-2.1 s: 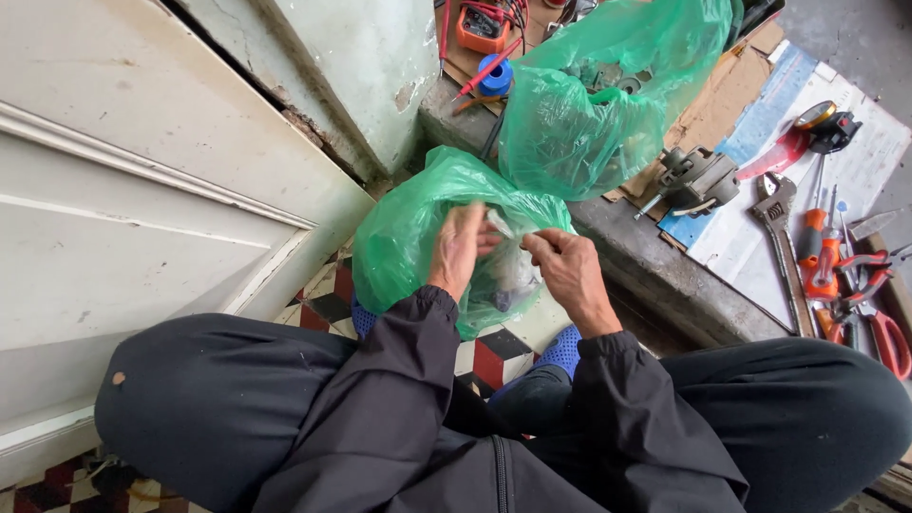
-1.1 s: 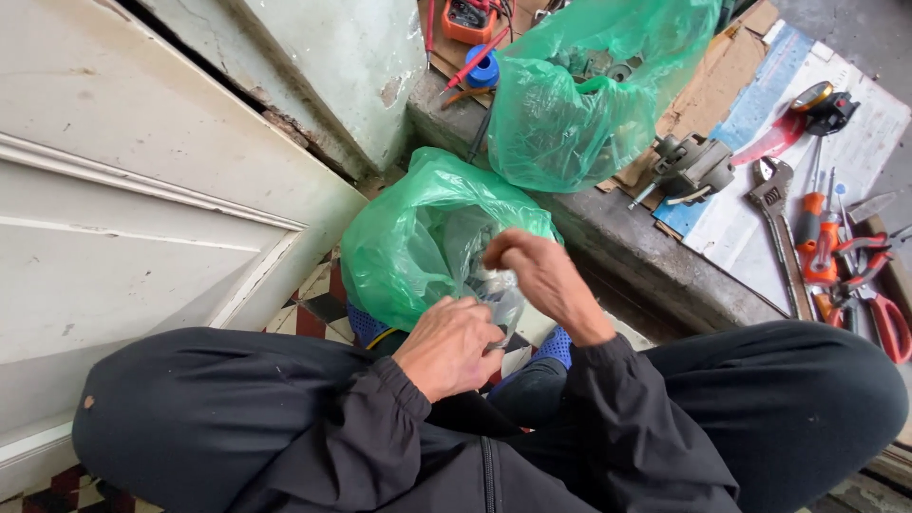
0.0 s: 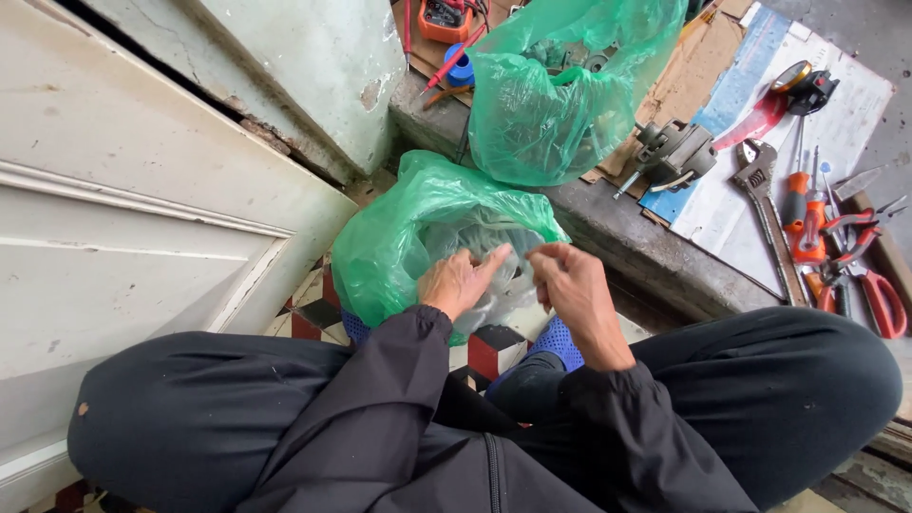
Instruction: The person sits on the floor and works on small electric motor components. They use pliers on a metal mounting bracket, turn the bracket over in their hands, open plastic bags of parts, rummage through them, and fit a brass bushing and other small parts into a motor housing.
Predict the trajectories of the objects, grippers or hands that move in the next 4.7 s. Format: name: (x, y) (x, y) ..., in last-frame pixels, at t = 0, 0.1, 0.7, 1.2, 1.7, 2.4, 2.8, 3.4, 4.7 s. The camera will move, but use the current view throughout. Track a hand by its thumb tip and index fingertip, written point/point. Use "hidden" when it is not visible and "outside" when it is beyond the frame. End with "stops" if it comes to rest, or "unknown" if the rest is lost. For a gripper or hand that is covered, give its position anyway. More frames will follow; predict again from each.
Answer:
clear bag of dark switch parts: (492, 279) (490, 281) (484, 280) (477, 277) (472, 274) (475, 269) (465, 268) (441, 277) (474, 280)
left hand: (504, 246)/(470, 277) (492, 255)/(472, 288) (474, 300)/(454, 243) (502, 287)/(496, 286) (443, 305)/(401, 236) (432, 309)/(384, 230) (419, 308)/(376, 235) (373, 289)/(338, 245) (399, 308)/(358, 241)
right hand: (534, 261)/(525, 257) (526, 284)/(513, 282) (488, 330)/(485, 313) (542, 277)/(538, 255) (550, 258)/(544, 243) (564, 236)/(564, 212) (525, 253)/(533, 209) (503, 282)/(497, 237) (521, 303)/(526, 307)

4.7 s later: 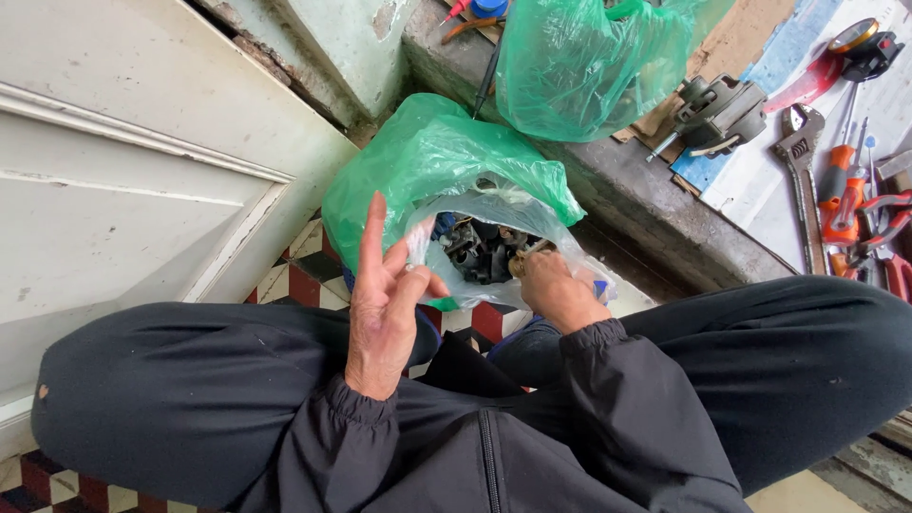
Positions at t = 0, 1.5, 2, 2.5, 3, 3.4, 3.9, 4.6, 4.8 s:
clear bag of dark switch parts: (492, 249) (511, 251) (494, 250) (491, 241) (496, 245) (488, 246) (494, 246) (488, 250) (487, 242)
left hand: (423, 277)/(380, 199) (440, 275)/(417, 193) (429, 274)/(399, 202) (424, 252)/(373, 180) (426, 279)/(387, 204) (413, 272)/(374, 203) (424, 272)/(391, 196) (418, 266)/(393, 196) (412, 263)/(385, 193)
right hand: (531, 276)/(536, 281) (549, 284)/(562, 251) (533, 281)/(544, 245) (509, 213)/(509, 193) (447, 264)/(439, 259) (444, 300)/(440, 291) (485, 249)/(477, 244) (438, 282)/(446, 277) (448, 264)/(438, 262)

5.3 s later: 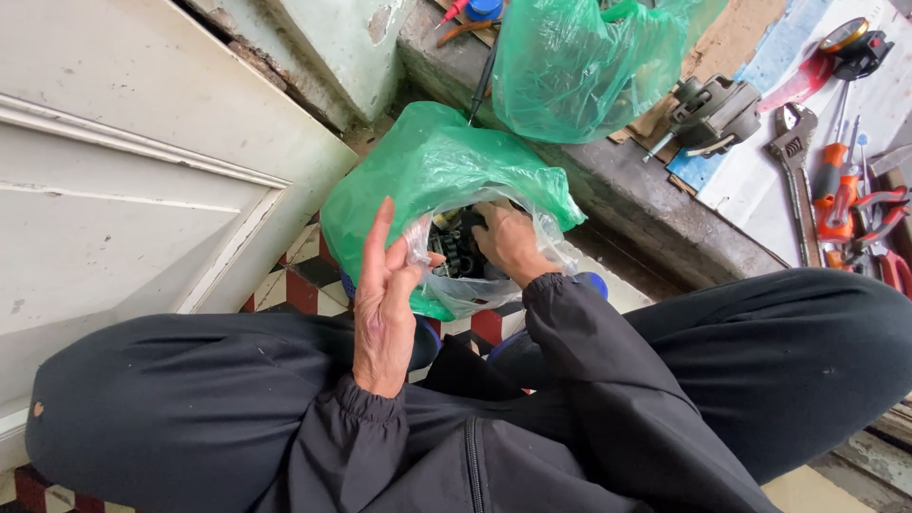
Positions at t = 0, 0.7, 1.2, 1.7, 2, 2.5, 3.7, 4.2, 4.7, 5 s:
clear bag of dark switch parts: (477, 249) (505, 237) (518, 235) (506, 242) (510, 251) (522, 245) (507, 253) (503, 245) (563, 204) (740, 170)
left hand: (415, 266)/(390, 196) (431, 225)/(393, 142) (444, 249)/(418, 169) (425, 246)/(388, 185) (449, 261)/(415, 195) (465, 253)/(427, 187) (457, 246)/(421, 184) (448, 250)/(410, 186) (496, 206)/(493, 70) unknown
right hand: (475, 229)/(478, 215) (525, 245)/(518, 243) (564, 216)/(565, 218) (574, 219)/(576, 214) (519, 238)/(545, 240) (564, 209)/(588, 214) (519, 271)/(528, 264) (552, 255)/(591, 213) (730, 172)/(715, 135) outside

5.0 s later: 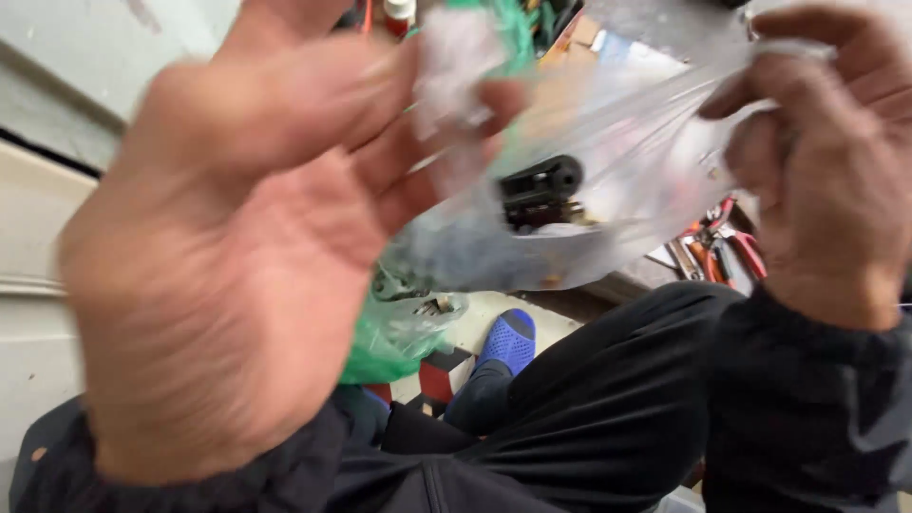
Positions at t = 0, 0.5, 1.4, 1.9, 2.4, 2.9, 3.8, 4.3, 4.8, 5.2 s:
green plastic bag: (385, 321) (385, 321) (356, 269) (336, 264) (328, 261) (311, 267) (306, 271) (317, 264) stops
clear bag of dark switch parts: (556, 200) (756, 153) (670, 160) stops
clear bag of small round motors: (413, 311) (403, 295) (399, 289) (381, 287) (378, 283) (357, 300) (352, 289) (384, 291) (381, 307) (367, 296)
left hand: (419, 165)/(471, 51) (743, 153)/(737, 69) (407, 347)/(395, 363) (407, 355)/(393, 359) (377, 336)/(354, 344) (381, 382)/(358, 378) (305, 368)/(279, 374) (317, 311)/(310, 288) (326, 373)/(283, 311) (295, 333)/(244, 272)

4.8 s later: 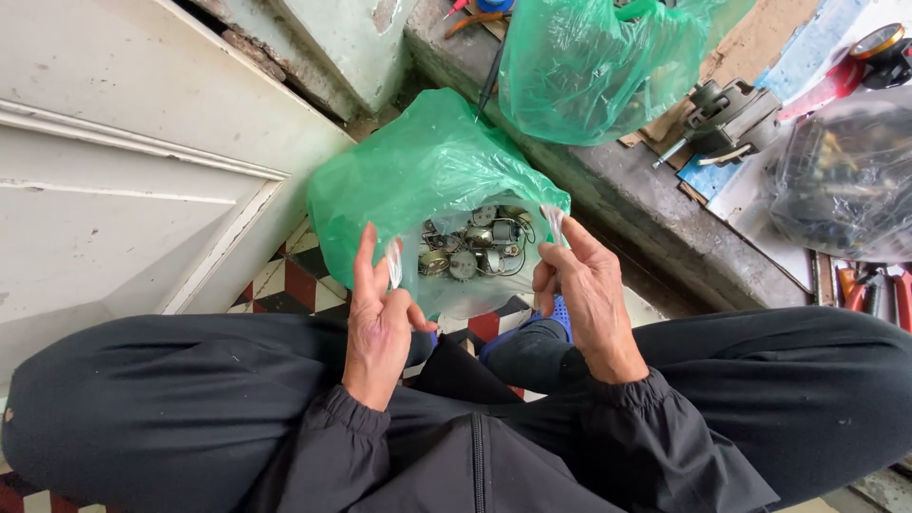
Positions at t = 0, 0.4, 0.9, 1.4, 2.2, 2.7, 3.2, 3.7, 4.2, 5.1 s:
clear bag of small round motors: (473, 251) (474, 238) (478, 239) (480, 248) (512, 243) (445, 228) (448, 226) (450, 229) (456, 227) (472, 218)
left hand: (400, 306)/(366, 224) (391, 261)/(346, 172) (414, 250)/(379, 184) (455, 209)/(468, 201) (385, 211)/(375, 155) (462, 239)/(459, 231) (359, 234)/(360, 204) (371, 267)/(353, 224) (388, 271)/(370, 218) (409, 247)/(397, 199)
right hand: (545, 248)/(548, 208) (570, 227)/(572, 185) (561, 227)/(562, 187) (511, 234)/(523, 204) (599, 177)/(561, 150) (480, 200)/(492, 173) (543, 183)/(539, 166) (533, 203)/(539, 171) (556, 202)/(553, 168) (529, 165)/(535, 149)

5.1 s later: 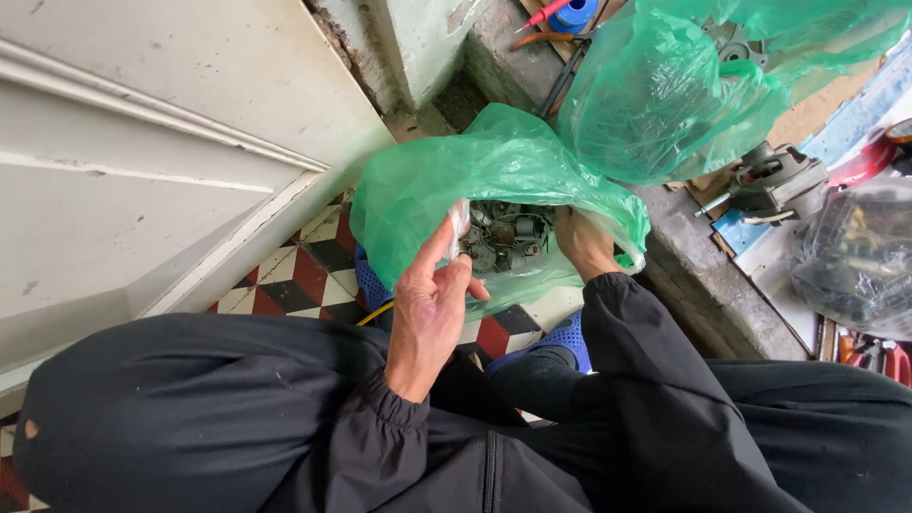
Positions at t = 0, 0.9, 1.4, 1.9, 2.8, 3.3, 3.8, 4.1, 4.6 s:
clear bag of small round motors: (510, 239) (494, 247) (500, 254) (546, 258) stops
small round brass-coloured motor: hidden (543, 210) (534, 267) (565, 317) (546, 281) (544, 285) (537, 280) stops
left hand: (459, 266)/(452, 214) (433, 290)/(433, 231) (447, 286)/(420, 238) (591, 375)/(607, 282) (563, 323)/(545, 247) (559, 321)/(546, 247) (539, 315)/(532, 245) (534, 311)/(536, 242) (531, 312)/(535, 248)
right hand: (572, 195)/(579, 180) (534, 211)/(530, 202) (573, 281)/(554, 264) (583, 309)/(570, 303) (558, 304)/(565, 270) (551, 305)/(563, 269) stops

